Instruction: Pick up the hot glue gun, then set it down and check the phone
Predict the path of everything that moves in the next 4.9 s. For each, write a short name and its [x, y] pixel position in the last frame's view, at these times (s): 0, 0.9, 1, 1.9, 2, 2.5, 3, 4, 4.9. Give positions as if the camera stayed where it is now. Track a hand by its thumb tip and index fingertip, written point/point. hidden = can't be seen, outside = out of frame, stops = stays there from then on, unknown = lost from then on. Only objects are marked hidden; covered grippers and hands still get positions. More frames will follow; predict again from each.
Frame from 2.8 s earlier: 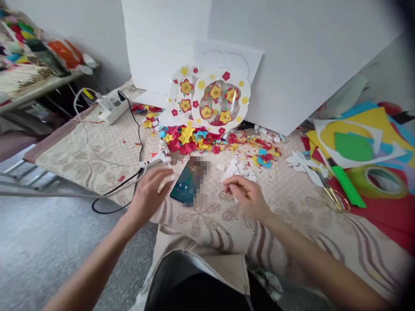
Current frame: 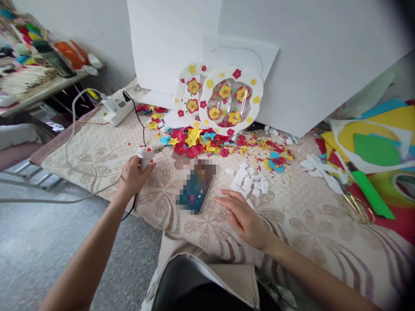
white hot glue gun: [146, 157] [130, 157] [132, 157] [130, 156] [130, 155] [136, 150] stops
small blue paper flower: [165, 140] [165, 140] [165, 140] [154, 143] [159, 132] [169, 130] stops
left hand: [153, 164]/[146, 164] [139, 163]/[134, 166] [141, 163]/[136, 164] [139, 162]/[134, 160] [139, 161]/[134, 161] [142, 158]/[135, 157] [140, 164]/[129, 152] [143, 181]/[120, 163] [165, 198]/[166, 196]
right hand: [232, 213]/[217, 202] [241, 207]/[228, 197] [242, 207]/[230, 198] [164, 150]/[159, 150] [168, 144]/[164, 144] [222, 145]/[215, 140] [210, 212]/[200, 202] [245, 187]/[245, 191] [256, 182]/[256, 187]

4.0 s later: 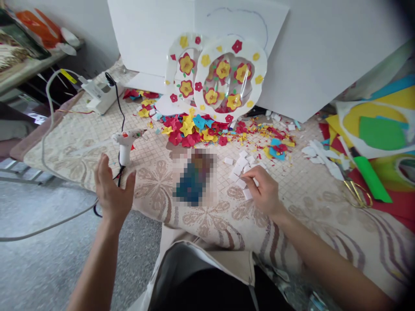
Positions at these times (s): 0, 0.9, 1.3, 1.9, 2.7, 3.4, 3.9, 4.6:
left hand: [135, 174]/[107, 156] [160, 191]/[161, 190] [173, 196]/[164, 185] [185, 190]/[160, 172] [186, 190]/[161, 172] [180, 200]/[181, 197] [174, 200]/[172, 193] [169, 194]/[164, 193]
right hand: [245, 177]/[244, 182] [256, 171]/[256, 176] [255, 175]/[249, 173] [255, 178]/[249, 177] [254, 178]/[249, 178] [253, 178]/[248, 178] [254, 178]/[249, 177] [252, 178]/[251, 170]

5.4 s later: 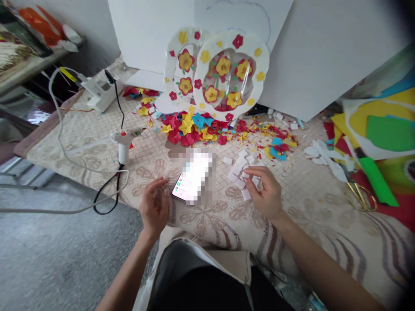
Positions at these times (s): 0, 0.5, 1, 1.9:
left hand: [167, 193]/[164, 183] [166, 193]/[166, 183] [169, 194]/[169, 183] [163, 205]/[167, 196]
right hand: [247, 179]/[245, 174] [246, 182]/[249, 192] [215, 195]/[209, 175] [230, 202]/[221, 185]

